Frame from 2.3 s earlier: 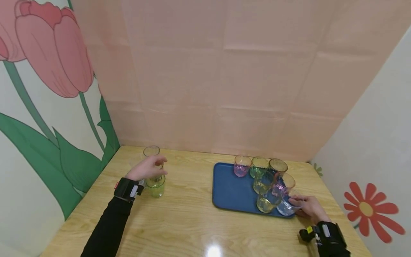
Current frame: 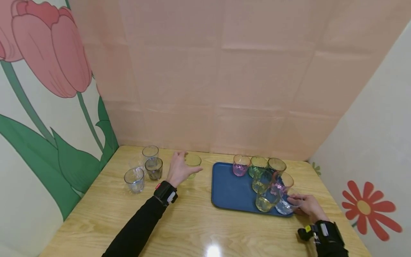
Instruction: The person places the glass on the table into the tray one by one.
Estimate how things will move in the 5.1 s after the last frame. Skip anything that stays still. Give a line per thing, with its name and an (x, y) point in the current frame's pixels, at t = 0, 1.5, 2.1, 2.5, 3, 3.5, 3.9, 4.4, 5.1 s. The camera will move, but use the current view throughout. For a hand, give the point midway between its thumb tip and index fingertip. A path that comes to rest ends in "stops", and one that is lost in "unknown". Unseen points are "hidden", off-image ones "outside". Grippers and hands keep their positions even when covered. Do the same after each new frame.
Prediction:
light green glass tumbler: (192, 166) (233, 172) (241, 176) (242, 179) stops
left hand: (206, 160) (245, 173) (252, 176) stops

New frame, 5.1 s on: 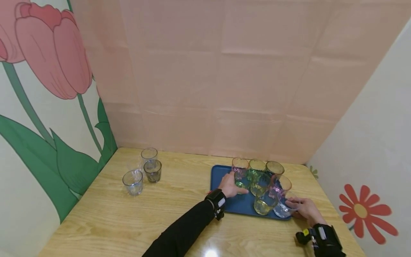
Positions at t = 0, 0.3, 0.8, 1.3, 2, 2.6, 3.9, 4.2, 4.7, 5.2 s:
smoky gray glass tumbler: (153, 171) (153, 171) (153, 171) (153, 171) (153, 171) (153, 171) (155, 171) (157, 171) (159, 171) (164, 166)
left hand: (251, 180) (249, 179) (241, 177) (225, 168) (208, 161) (192, 156) (168, 167) (170, 167) (170, 172) (175, 163)

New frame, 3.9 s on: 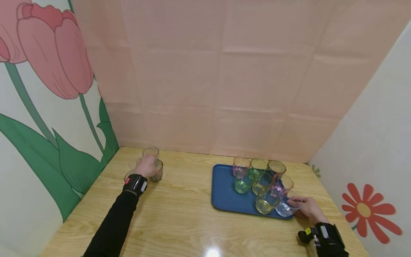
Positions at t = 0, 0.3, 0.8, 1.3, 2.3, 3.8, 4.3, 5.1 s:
smoky gray glass tumbler: (156, 171) (158, 171) (160, 171) (165, 165) (181, 165) (225, 183) (232, 188) (242, 194)
left hand: (169, 167) (171, 167) (172, 171) (177, 162) (195, 161) (238, 184) (245, 190) (253, 197)

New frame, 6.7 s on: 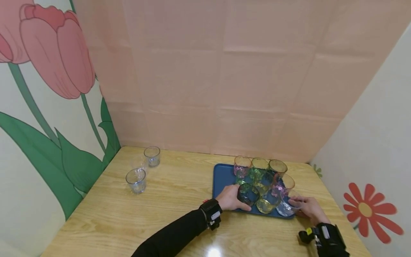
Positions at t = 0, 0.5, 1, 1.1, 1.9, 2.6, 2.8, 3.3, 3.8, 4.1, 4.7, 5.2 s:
pale blue glass tumbler: (152, 156) (152, 156) (152, 156) (152, 156) (152, 156) (152, 156) (152, 156) (153, 154) (154, 152) (155, 152) (162, 149) (170, 148)
left hand: (256, 197) (249, 195) (236, 185) (234, 183) (211, 166) (186, 149) (179, 151) (166, 148) (164, 149) (164, 151) (173, 148) (182, 145)

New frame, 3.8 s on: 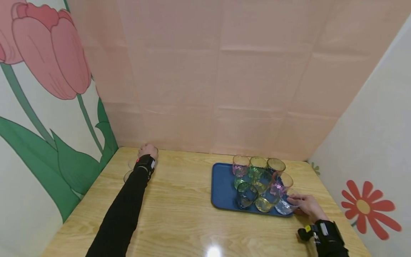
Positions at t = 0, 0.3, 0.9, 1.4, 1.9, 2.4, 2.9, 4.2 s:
pale blue glass tumbler: (152, 153) (153, 152) (160, 149) (168, 148) (177, 152) (191, 153) (202, 156) (220, 161)
left hand: (162, 150) (162, 151) (171, 148) (180, 145) (189, 148) (203, 150) (216, 152) (233, 159)

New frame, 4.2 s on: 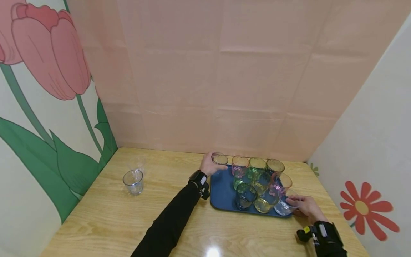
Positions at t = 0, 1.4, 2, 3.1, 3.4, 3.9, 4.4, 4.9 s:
left hand: (232, 160) (234, 161) (233, 161) (215, 160) (206, 156) (193, 154) (176, 151) (159, 156)

